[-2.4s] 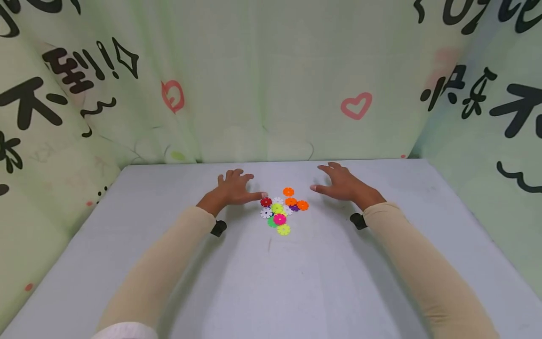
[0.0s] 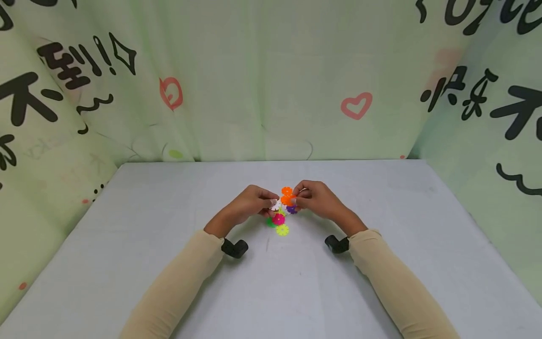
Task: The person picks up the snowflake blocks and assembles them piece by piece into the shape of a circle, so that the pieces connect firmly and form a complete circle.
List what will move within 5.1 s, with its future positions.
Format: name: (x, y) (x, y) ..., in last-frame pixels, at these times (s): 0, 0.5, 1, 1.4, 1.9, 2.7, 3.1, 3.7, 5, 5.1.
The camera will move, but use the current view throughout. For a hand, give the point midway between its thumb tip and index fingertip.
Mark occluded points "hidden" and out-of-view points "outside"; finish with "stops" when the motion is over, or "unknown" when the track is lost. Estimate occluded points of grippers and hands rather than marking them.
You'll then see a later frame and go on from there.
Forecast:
orange snowflake block: (292, 199) (285, 203) (282, 204) (280, 202) (279, 202) (277, 197) (277, 201) (278, 203) (275, 202) (273, 202)
purple snowflake block: (291, 209) (291, 209) (291, 209) (291, 209) (291, 209) (291, 207) (291, 202) (286, 196) (282, 196) (280, 197)
right hand: (302, 198) (295, 208) (292, 209) (290, 208) (297, 205) (300, 207) (302, 198) (297, 192) stops

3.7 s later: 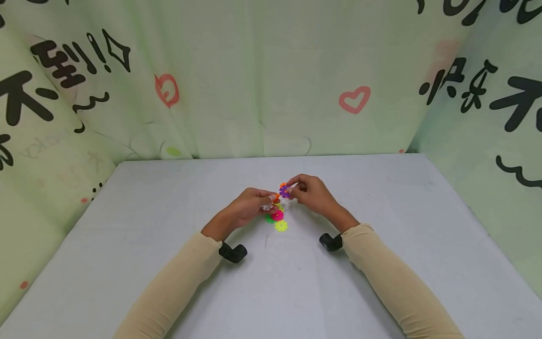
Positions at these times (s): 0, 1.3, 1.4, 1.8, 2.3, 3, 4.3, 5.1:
orange snowflake block: (276, 200) (274, 199) (271, 199) stops
purple snowflake block: (285, 192) (280, 192) (278, 193) (274, 191) (271, 192) (270, 195) stops

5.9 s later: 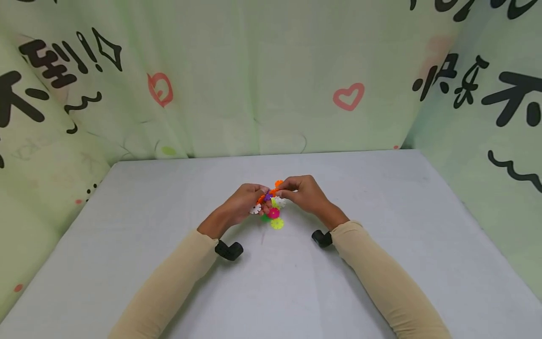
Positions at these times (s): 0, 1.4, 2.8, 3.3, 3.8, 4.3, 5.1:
orange snowflake block: (262, 200) (254, 201) (256, 201) (257, 204) (255, 203) (256, 205) (251, 201)
purple snowflake block: (268, 196) (260, 195) (261, 196) (262, 199) (260, 198) (260, 199) (252, 195)
orange snowflake block: (274, 192) (267, 188) (268, 188) (269, 191) (268, 190) (267, 192) (258, 190)
orange snowflake block: (279, 184) (279, 184) (281, 182) (279, 185) (275, 187) (273, 188) (262, 181)
left hand: (278, 192) (276, 186) (277, 186) (278, 189) (276, 189) (276, 189) (266, 181)
right hand: (285, 193) (291, 181) (289, 180) (289, 182) (286, 185) (284, 186) (282, 201)

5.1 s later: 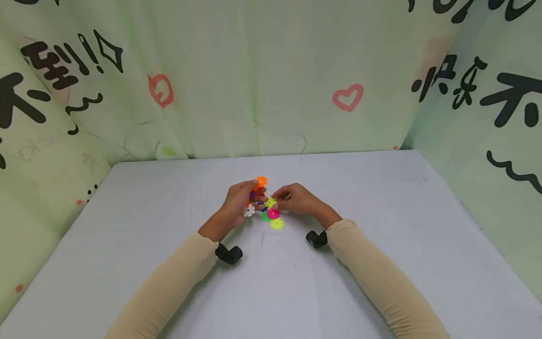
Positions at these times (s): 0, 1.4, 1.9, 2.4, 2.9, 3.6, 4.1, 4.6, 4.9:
white snowflake block: (249, 210) (248, 215) (249, 215) (250, 216) (251, 224) stops
orange snowflake block: (251, 202) (251, 208) (253, 207) (254, 207) (251, 214) stops
purple snowflake block: (252, 196) (253, 203) (255, 203) (256, 202) (254, 208) stops
orange snowflake block: (258, 190) (258, 198) (259, 198) (259, 198) (258, 202) stops
orange snowflake block: (262, 182) (265, 194) (266, 194) (265, 192) (263, 196) stops
pink snowflake block: (274, 214) (276, 191) (275, 193) (272, 191) (270, 192) stops
yellow snowflake block: (271, 202) (271, 202) (271, 202) (271, 202) (271, 202) (271, 200) (274, 197) (278, 188) (276, 187)
right hand: (282, 202) (288, 190) (288, 193) (284, 191) (282, 191) (279, 200) (282, 194) (285, 185) (283, 185)

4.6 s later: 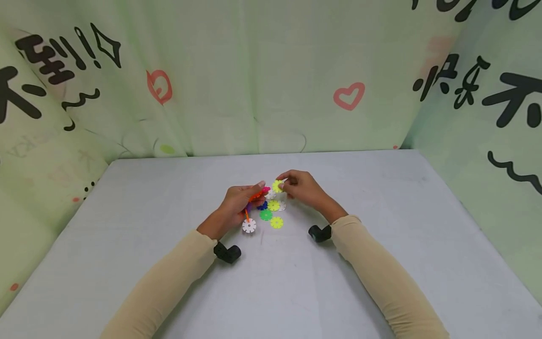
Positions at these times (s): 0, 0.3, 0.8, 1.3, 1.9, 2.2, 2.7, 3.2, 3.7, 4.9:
white snowflake block: (249, 225) (250, 227) (250, 226) (250, 225) (249, 226) (263, 232) (260, 233) (260, 234) (260, 234) (265, 239)
orange snowflake block: (247, 215) (249, 216) (249, 215) (248, 216) (248, 216) (257, 224) (252, 226) (252, 227) (252, 228) (257, 231)
purple snowflake block: (249, 208) (250, 209) (250, 208) (249, 208) (250, 208) (253, 216) (246, 219) (245, 223) (245, 224) (251, 226)
orange snowflake block: (253, 200) (254, 200) (254, 200) (253, 200) (254, 200) (254, 207) (247, 210) (246, 213) (246, 213) (251, 216)
orange snowflake block: (258, 195) (260, 196) (259, 196) (258, 195) (258, 194) (258, 200) (250, 203) (249, 205) (248, 205) (254, 209)
pink snowflake block: (265, 190) (265, 192) (265, 190) (264, 191) (265, 190) (264, 191) (253, 195) (252, 197) (252, 197) (257, 201)
yellow snowflake block: (278, 186) (276, 186) (274, 186) (272, 187) (272, 184) (271, 186) (259, 188) (258, 190) (257, 189) (264, 194)
yellow snowflake block: (274, 205) (274, 205) (274, 205) (274, 205) (274, 205) (274, 205) (274, 205) (274, 206) (275, 205) (273, 190)
right hand: (285, 184) (283, 184) (281, 181) (282, 184) (282, 181) (282, 185) (285, 193) (282, 202) (283, 203) (282, 189)

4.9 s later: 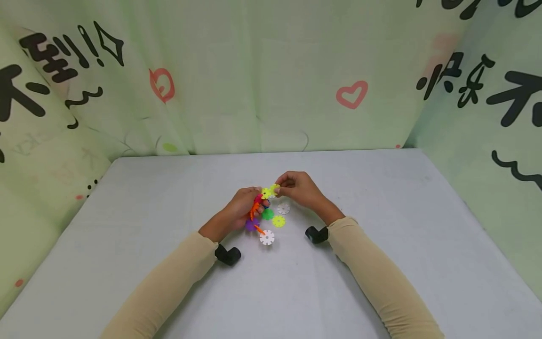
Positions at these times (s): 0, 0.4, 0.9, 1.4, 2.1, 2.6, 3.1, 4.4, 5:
white snowflake block: (267, 237) (269, 236) (271, 240) (280, 243) (285, 241) (287, 240) (289, 241) (287, 243) (283, 244)
orange snowflake block: (259, 230) (261, 229) (264, 233) (273, 238) (276, 238) (277, 238) (279, 239) (277, 241) (274, 243)
purple snowflake block: (252, 224) (254, 224) (255, 228) (264, 233) (266, 235) (267, 236) (268, 238) (266, 239) (263, 240)
orange snowflake block: (252, 215) (254, 214) (254, 218) (259, 223) (260, 227) (261, 229) (262, 231) (260, 231) (257, 234)
orange snowflake block: (256, 208) (257, 207) (258, 211) (258, 214) (255, 218) (255, 220) (257, 221) (256, 221) (252, 224)
pink snowflake block: (258, 200) (260, 199) (261, 202) (261, 204) (258, 209) (257, 210) (258, 211) (257, 211) (253, 214)
yellow snowflake block: (266, 193) (266, 193) (268, 196) (266, 196) (262, 201) (261, 202) (261, 203) (261, 203) (258, 206)
yellow snowflake block: (274, 188) (274, 191) (275, 195) (275, 191) (266, 197) (267, 197) (268, 197) (267, 197) (264, 200)
white snowflake block: (282, 209) (282, 209) (282, 209) (282, 209) (284, 208) (284, 190) (278, 188) (276, 189) (270, 192)
right hand: (284, 188) (283, 192) (283, 195) (287, 197) (291, 207) (288, 189) (287, 184) (284, 187) (279, 188)

